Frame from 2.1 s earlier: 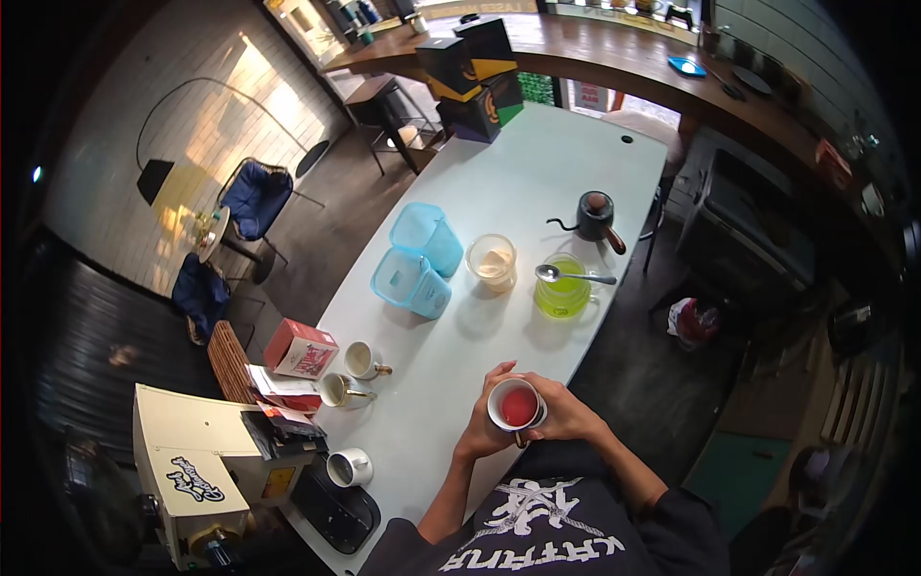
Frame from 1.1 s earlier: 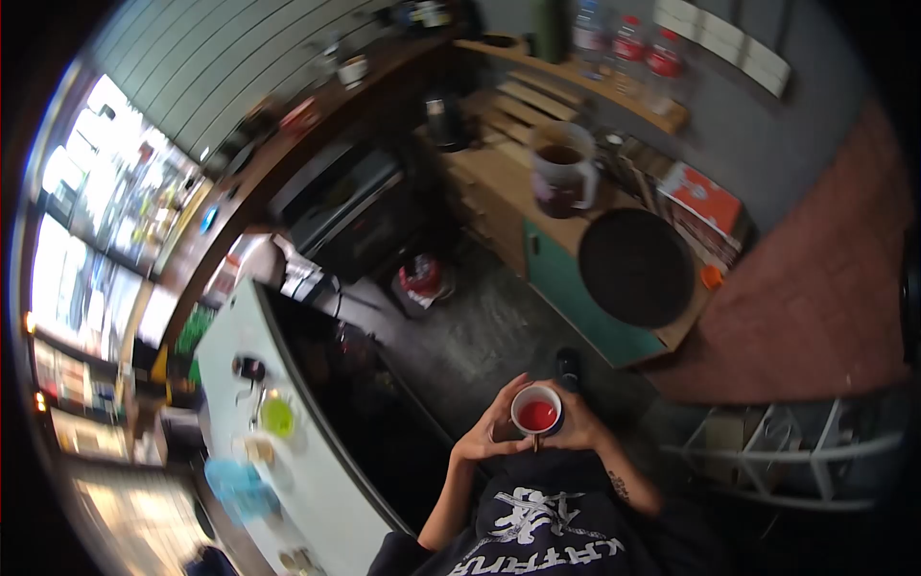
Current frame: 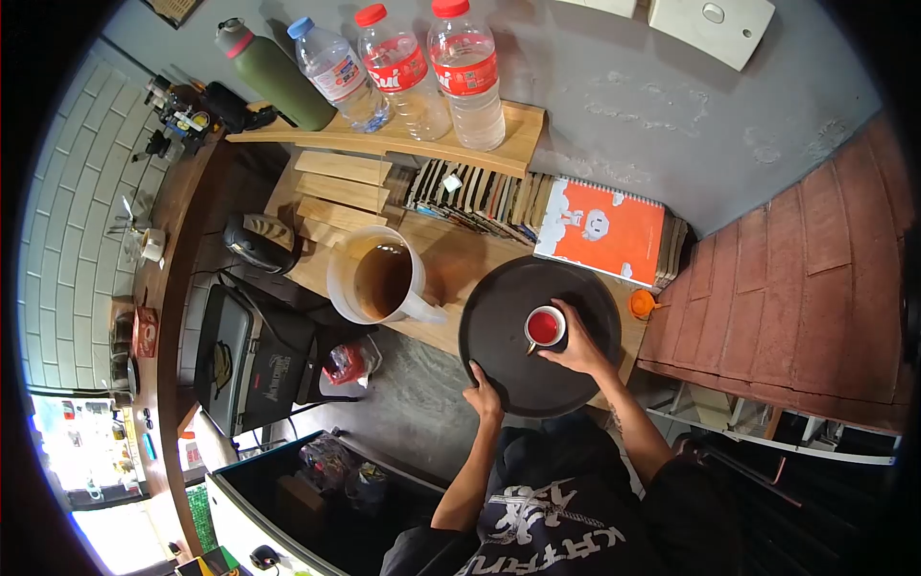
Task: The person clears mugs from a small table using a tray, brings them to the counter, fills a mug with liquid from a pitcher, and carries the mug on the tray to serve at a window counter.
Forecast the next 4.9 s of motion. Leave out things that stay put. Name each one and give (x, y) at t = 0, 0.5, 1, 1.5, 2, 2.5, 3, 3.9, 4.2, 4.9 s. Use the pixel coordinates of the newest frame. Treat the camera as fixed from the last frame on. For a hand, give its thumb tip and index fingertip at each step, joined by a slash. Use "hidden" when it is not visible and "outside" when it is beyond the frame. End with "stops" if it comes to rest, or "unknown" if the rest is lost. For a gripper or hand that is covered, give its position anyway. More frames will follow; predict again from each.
dark blue mug with white inside and gold handle: (544, 327) (518, 376) (472, 486) outside outside outside outside outside outside outside
round dark serving tray: (540, 337) (518, 376) (470, 493) outside outside outside outside outside outside outside
left hand: (476, 361)/(492, 379) (448, 406)/(464, 424) (439, 541)/(463, 536) outside outside outside outside outside outside outside
right hand: (543, 349)/(556, 304) (565, 326)/(569, 297) (478, 426)/(458, 412) outside outside outside outside outside outside outside

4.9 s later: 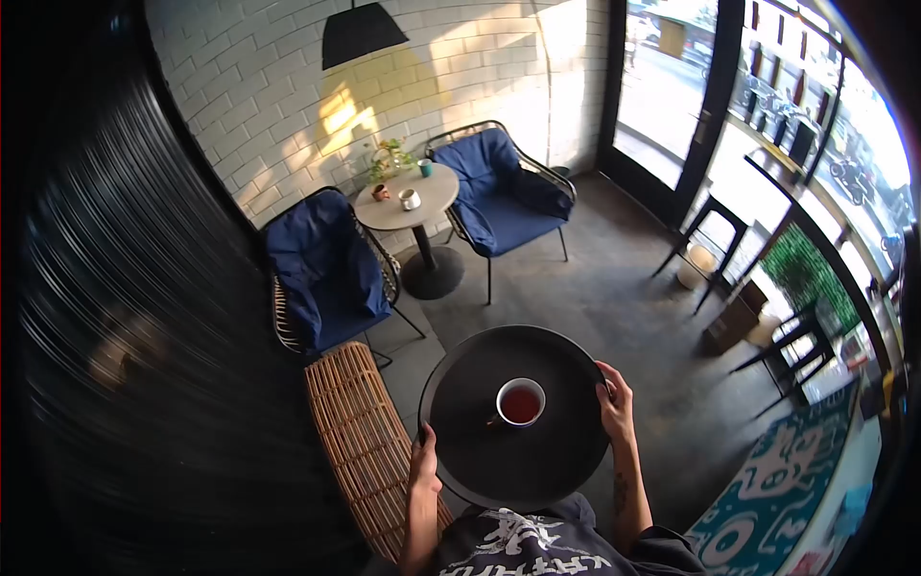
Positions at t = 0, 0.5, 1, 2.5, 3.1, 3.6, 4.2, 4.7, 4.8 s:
dark blue mug with white inside and gold handle: (520, 403) (447, 263) (399, 214) (382, 216) (379, 171) (404, 168) (410, 199) stops
round dark serving tray: (515, 418) (447, 265) (405, 209) (385, 209) (390, 207) (378, 234) (377, 232) (379, 222) (380, 219)
white ceramic mug: (410, 199) (410, 199) (410, 199) (425, 173) stops
left hand: (427, 425)/(423, 424) (383, 294)/(388, 318) (357, 234)/(361, 257) (353, 218)/(361, 230) (360, 216)/(368, 230) (355, 239)/(364, 259) (353, 237)/(361, 257) (351, 227)/(359, 244) (351, 224)/(359, 239)
right hand: (598, 383)/(597, 362) (499, 219)/(496, 221) (457, 176)/(452, 182) (425, 178)/(424, 163) (386, 169)/(373, 160) (402, 169)/(399, 156) (409, 201)/(404, 189) (430, 189)/(435, 190) (430, 180)/(435, 185)

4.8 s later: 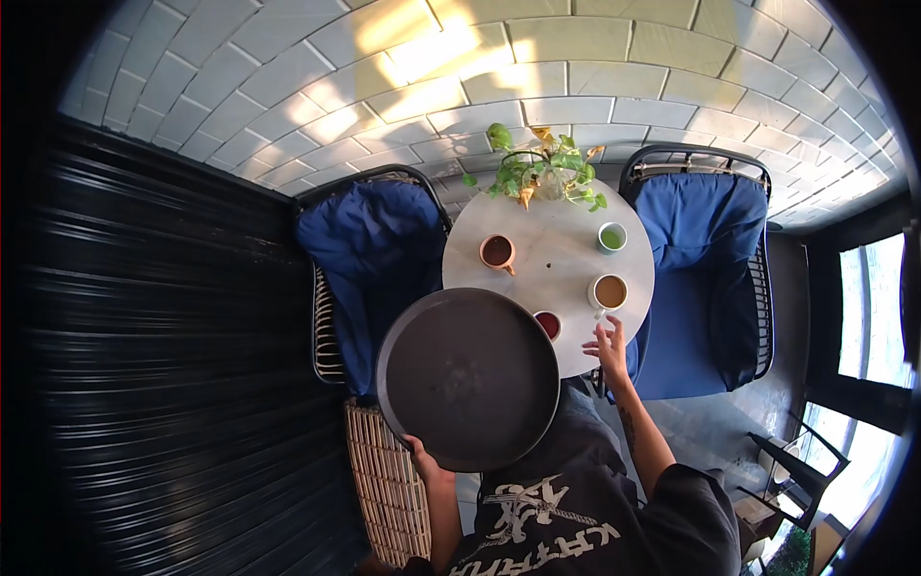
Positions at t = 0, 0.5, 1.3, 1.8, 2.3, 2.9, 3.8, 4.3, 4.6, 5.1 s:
round dark serving tray: (468, 380) (478, 387) (630, 489) outside (722, 572) (774, 517) (748, 515) (753, 509) (755, 509) (772, 521)
white ceramic mug: (607, 292) (616, 296) (670, 563) outside outside (792, 548) hidden hidden hidden (790, 545)
left hand: (404, 435)/(419, 424) (407, 434)/(422, 423) (577, 462)/(575, 452) (692, 559)/(680, 550) (741, 552)/(728, 542) (785, 497)/(772, 495) (744, 506)/(730, 510) (749, 503)/(736, 508) (754, 498)/(740, 502) (784, 500)/(772, 498)
right hand: (599, 324)/(605, 318) (617, 314)/(608, 326) (660, 574)/outside outside outside (781, 556)/(775, 558) (788, 484)/(786, 486) (795, 484)/(792, 486) (794, 494)/(791, 496) (779, 553)/(774, 557)

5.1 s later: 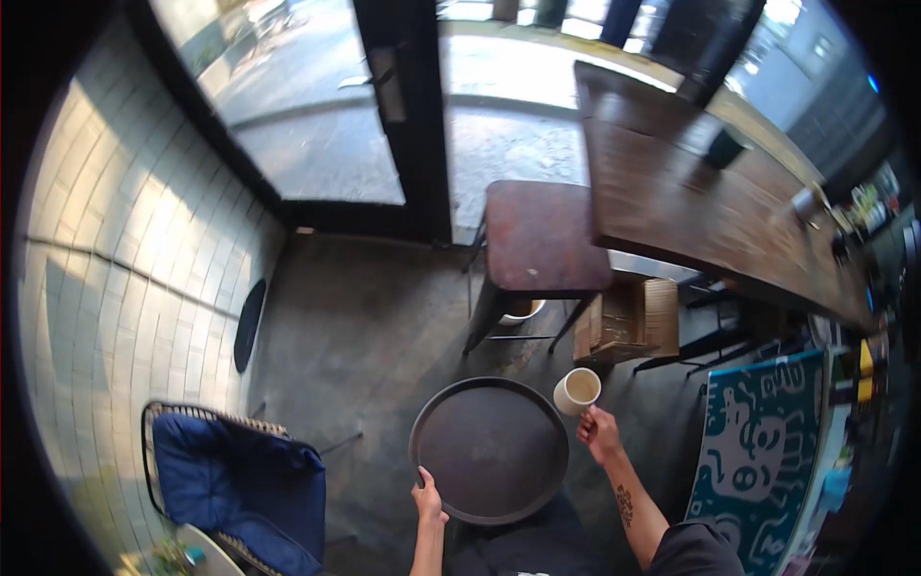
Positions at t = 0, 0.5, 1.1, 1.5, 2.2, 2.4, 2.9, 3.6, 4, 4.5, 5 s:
round dark serving tray: (489, 451) outside outside hidden hidden hidden hidden hidden hidden hidden (849, 482)
white ceramic mug: (577, 390) outside outside hidden hidden hidden hidden hidden hidden (832, 523) (843, 477)
left hand: (418, 465)/(428, 467) (624, 529)/(616, 528) outside outside unknown
right hand: (592, 405)/(592, 420) outside unknown

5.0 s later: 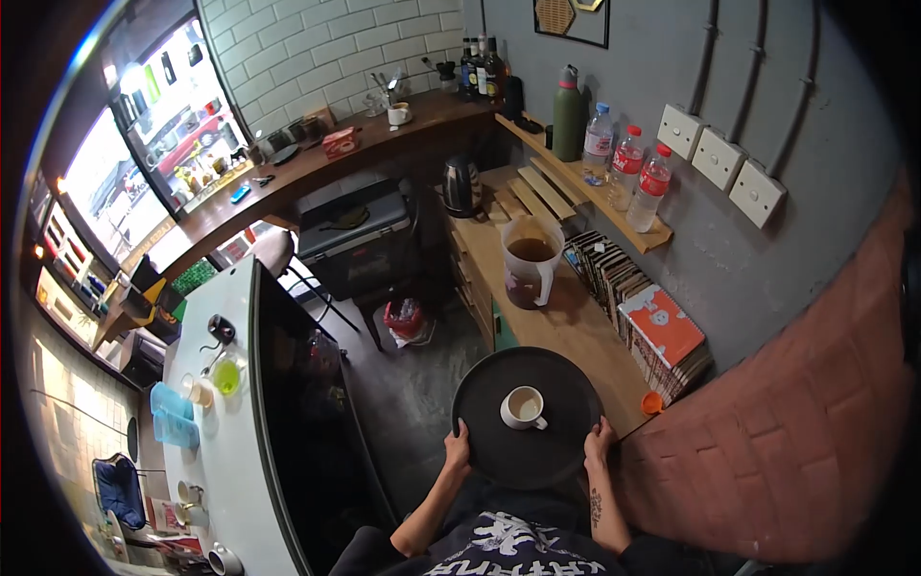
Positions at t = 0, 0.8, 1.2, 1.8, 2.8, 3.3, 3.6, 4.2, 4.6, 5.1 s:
round dark serving tray: (527, 416) (569, 355) (574, 352) (569, 357) hidden hidden hidden hidden hidden hidden
white ceramic mug: (522, 408) (562, 371) (569, 361) (557, 363) (260, 492) (256, 527) (259, 548) (257, 563) (251, 564) (249, 564)
left hand: (460, 419)/(470, 421) (511, 358)/(517, 369) (516, 352)/(516, 363) (484, 392)/(483, 396) (246, 496)/(220, 491) (242, 525)/(221, 534) (243, 539)/(223, 556) (243, 553)/outside (239, 555)/(219, 573) (235, 554)/(215, 571)
right hand: (595, 427)/(598, 417) (591, 380)/(595, 375) (588, 363)/(591, 365) (560, 369)/(555, 378) (244, 484)/(260, 490) (236, 517)/(250, 517) (231, 533)/(246, 533) (227, 546)/(240, 546) (223, 547)/(235, 546) (223, 547)/(227, 544)

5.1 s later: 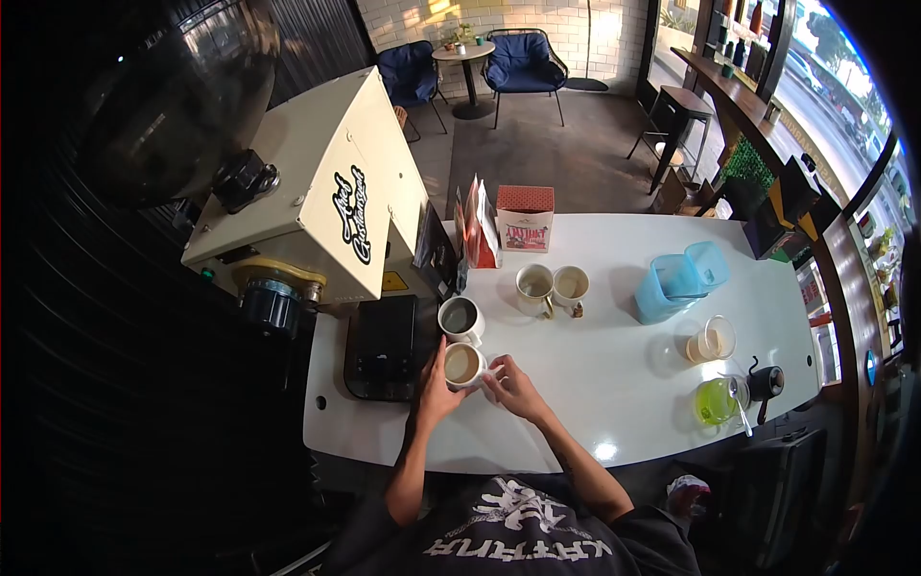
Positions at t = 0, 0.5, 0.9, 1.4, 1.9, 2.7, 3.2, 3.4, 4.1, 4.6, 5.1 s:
pale mug with dark gold handle: (534, 287) (534, 287) (534, 287) (534, 287) (534, 287) (540, 305) (565, 359) (569, 369) stops
cream mug with gold-trimmed handle: (570, 285) (570, 285) (570, 285) (570, 285) (570, 285) (575, 299) (607, 360) (611, 369) stops
left hand: (476, 387)/(443, 335) (473, 387)/(438, 337) (478, 393)/(440, 339) (491, 388)/(460, 342) (554, 319)/(542, 307) (550, 332)/(548, 332) (574, 386)/(572, 386) (578, 396)/(575, 396) (586, 395)/(587, 397) stops
right hand: (486, 374)/(492, 370) (509, 388)/(514, 381) (534, 400)/(537, 400) (584, 411)/(582, 412) (645, 394)/(638, 396) (583, 325)/(585, 334) (617, 385)/(611, 399) (622, 391)/(618, 408) (623, 395)/(623, 410) (622, 394)/(615, 402) (626, 395)/(621, 397)

